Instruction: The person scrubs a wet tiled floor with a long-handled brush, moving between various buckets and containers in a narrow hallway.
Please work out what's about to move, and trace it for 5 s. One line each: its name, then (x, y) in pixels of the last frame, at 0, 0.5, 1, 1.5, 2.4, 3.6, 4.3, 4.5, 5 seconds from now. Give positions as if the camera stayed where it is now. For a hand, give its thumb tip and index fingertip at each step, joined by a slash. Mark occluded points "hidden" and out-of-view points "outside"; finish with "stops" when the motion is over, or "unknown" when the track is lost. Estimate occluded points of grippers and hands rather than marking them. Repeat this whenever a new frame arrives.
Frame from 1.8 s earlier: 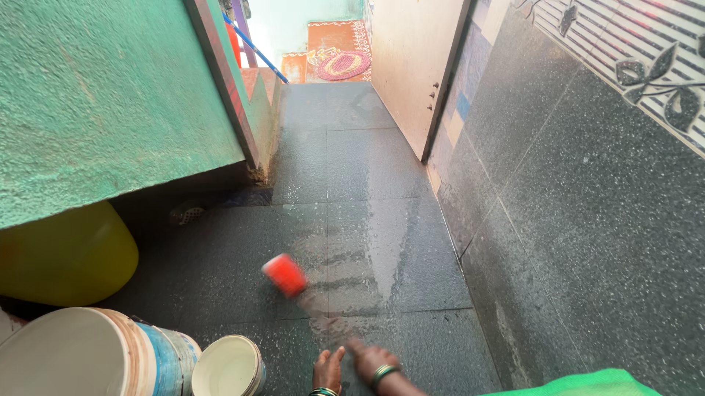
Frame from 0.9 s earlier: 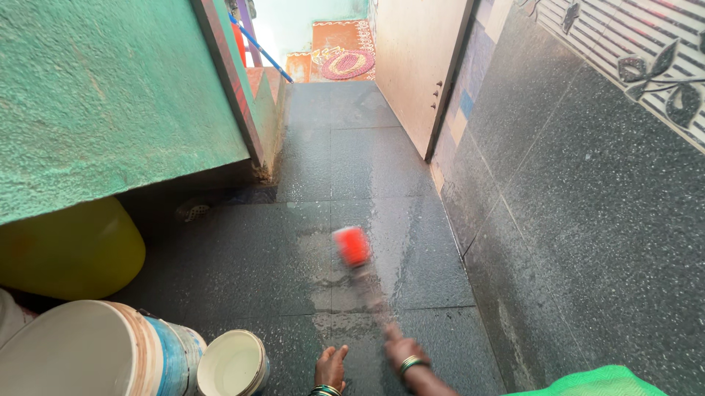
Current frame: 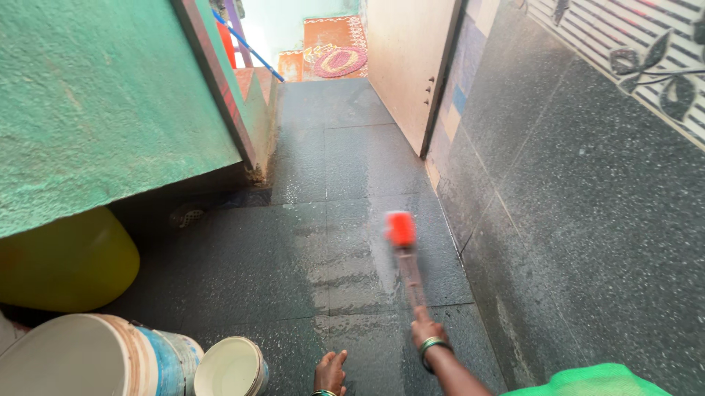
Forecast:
long-handled scrub brush with red bristles: (409, 265) (294, 317) (402, 270) (361, 271) (413, 257) (295, 297) (363, 280) (291, 320) (398, 296)
left hand: (345, 348)/(333, 354) (345, 347)/(334, 352) (349, 347)/(339, 350) (341, 343)/(333, 348) (341, 346)/(328, 353) (333, 336)/(326, 346) (334, 343)/(337, 355) stops
right hand: (415, 323)/(418, 312) (345, 360)/(353, 363) (405, 321)/(410, 320) (382, 318)/(389, 318) (414, 300)/(419, 298) (337, 338)/(347, 345) (380, 326)/(388, 339) (340, 377)/(337, 355) (397, 358)/(404, 345)

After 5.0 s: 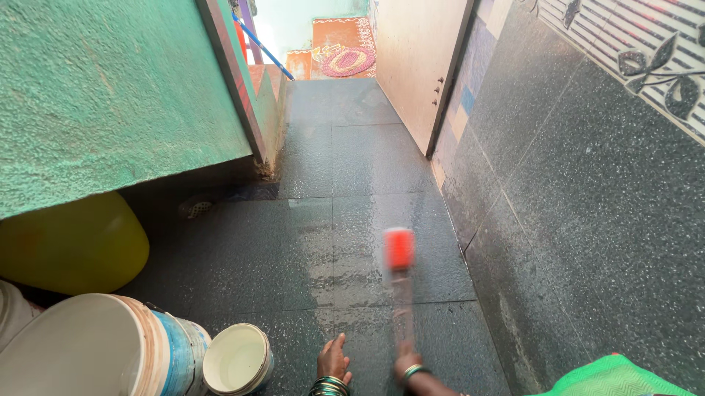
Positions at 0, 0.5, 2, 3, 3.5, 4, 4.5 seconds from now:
long-handled scrub brush with red bristles: (401, 289) (393, 281) (332, 282) (426, 259) (298, 308) (405, 265) (371, 268)
right hand: (399, 349)/(406, 337) (399, 347)/(407, 343) (360, 318)/(371, 330) (416, 308)/(420, 302) (344, 352)/(342, 350) (403, 306)/(407, 315) (382, 309)/(390, 315)

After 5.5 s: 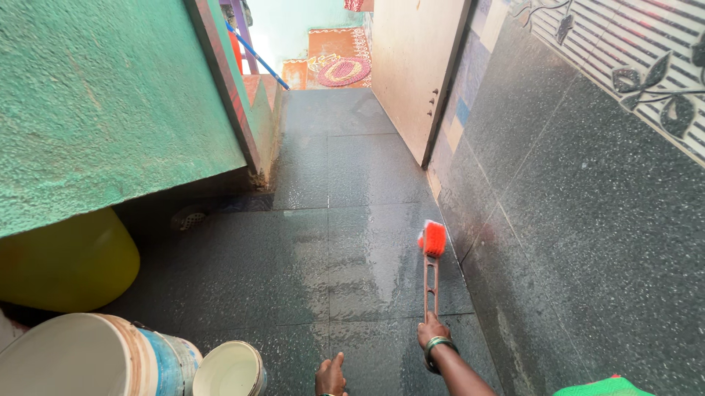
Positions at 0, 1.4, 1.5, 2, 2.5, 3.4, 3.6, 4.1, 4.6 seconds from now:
long-handled scrub brush with red bristles: (432, 274) (350, 290) (401, 276) (296, 320) (412, 270) (374, 280) (293, 325) (419, 281) (356, 300)
right hand: (416, 320)/(421, 312) (375, 345)/(375, 337) (402, 329)/(408, 323) (340, 366)/(338, 357) (406, 318)/(409, 309) (385, 327)/(388, 325) (343, 373)/(342, 365) (411, 333)/(417, 335) (380, 344)/(394, 359)

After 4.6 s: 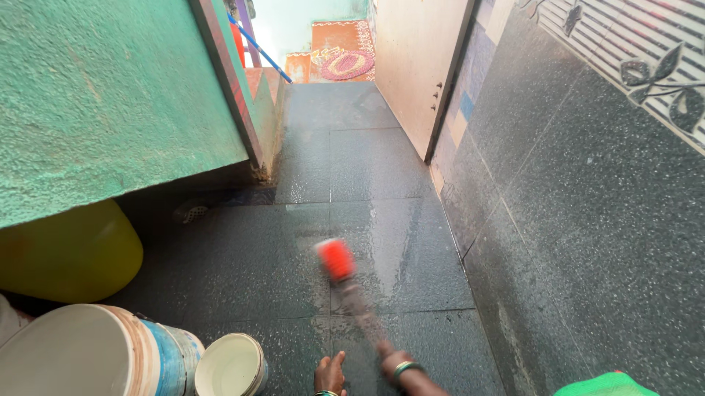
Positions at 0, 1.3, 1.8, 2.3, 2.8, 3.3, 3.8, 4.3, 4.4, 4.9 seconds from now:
long-handled scrub brush with red bristles: (356, 298) (331, 308) (420, 262) (303, 296) (300, 300) (374, 300) (300, 306) (299, 304) (270, 311) (361, 301)
left hand: (342, 350)/(329, 359) (344, 351)/(331, 358) (340, 345)/(329, 353) (325, 336)/(333, 341) (330, 354)/(306, 345) (366, 370)/(361, 340) (313, 351)/(320, 371) (314, 358)/(305, 358) (301, 361)/(285, 349) (352, 362)/(349, 366)
right hand: (379, 342)/(393, 357) (365, 368)/(366, 355) (409, 314)/(415, 298) (326, 346)/(328, 341) (340, 343)/(335, 332) (367, 302)/(368, 297) (378, 307)/(377, 303) (379, 311)/(377, 308) stops

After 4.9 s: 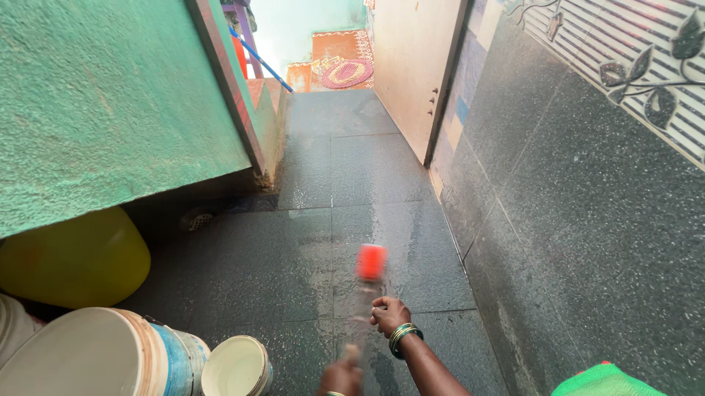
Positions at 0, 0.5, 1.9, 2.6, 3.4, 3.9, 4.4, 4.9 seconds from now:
long-handled scrub brush with red bristles: (363, 299) (367, 303) (360, 300) (361, 300) (388, 304) (287, 312) (317, 298) (390, 304)
left hand: (355, 358)/(353, 362) (368, 379)/(365, 347) (363, 373)/(358, 340) (364, 370)/(362, 343) (371, 383)/(372, 346) (315, 368)/(304, 352) (330, 359)/(320, 339) (380, 372)/(373, 364)
right hand: (375, 310)/(375, 304) (372, 312)/(371, 307) (370, 316)/(368, 311) (371, 315)/(368, 311) (372, 314)/(369, 310) (372, 316)/(370, 312) (375, 318)/(371, 314) (362, 326)/(390, 309)

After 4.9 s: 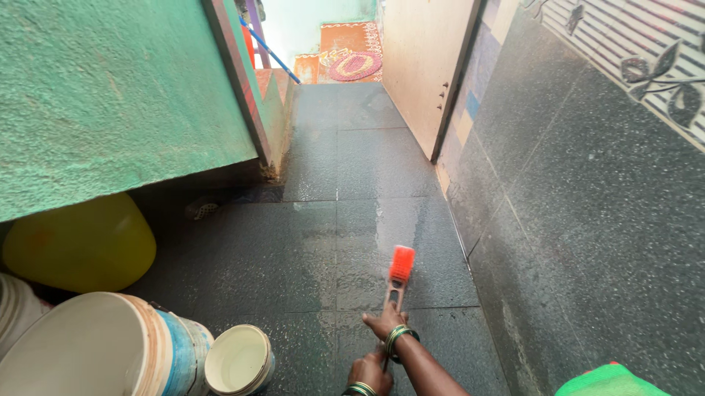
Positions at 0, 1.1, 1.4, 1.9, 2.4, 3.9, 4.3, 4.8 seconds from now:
long-handled scrub brush with red bristles: (394, 297) (349, 284) (395, 269) (315, 305) (430, 264) (431, 265) (320, 293) (407, 270)
left hand: (382, 364)/(376, 357) (367, 354)/(371, 350) (358, 340)/(359, 333) (348, 341)/(352, 346) (352, 342)/(349, 343) (353, 340)/(351, 342) (350, 340)/(348, 340) (357, 341)/(355, 342)
right hand: (366, 319)/(393, 303) (348, 340)/(366, 318) (382, 312)/(391, 302) (345, 348)/(343, 320) (409, 302)/(414, 297) (420, 305)/(425, 293) (356, 336)/(350, 330) (415, 314)/(410, 310)

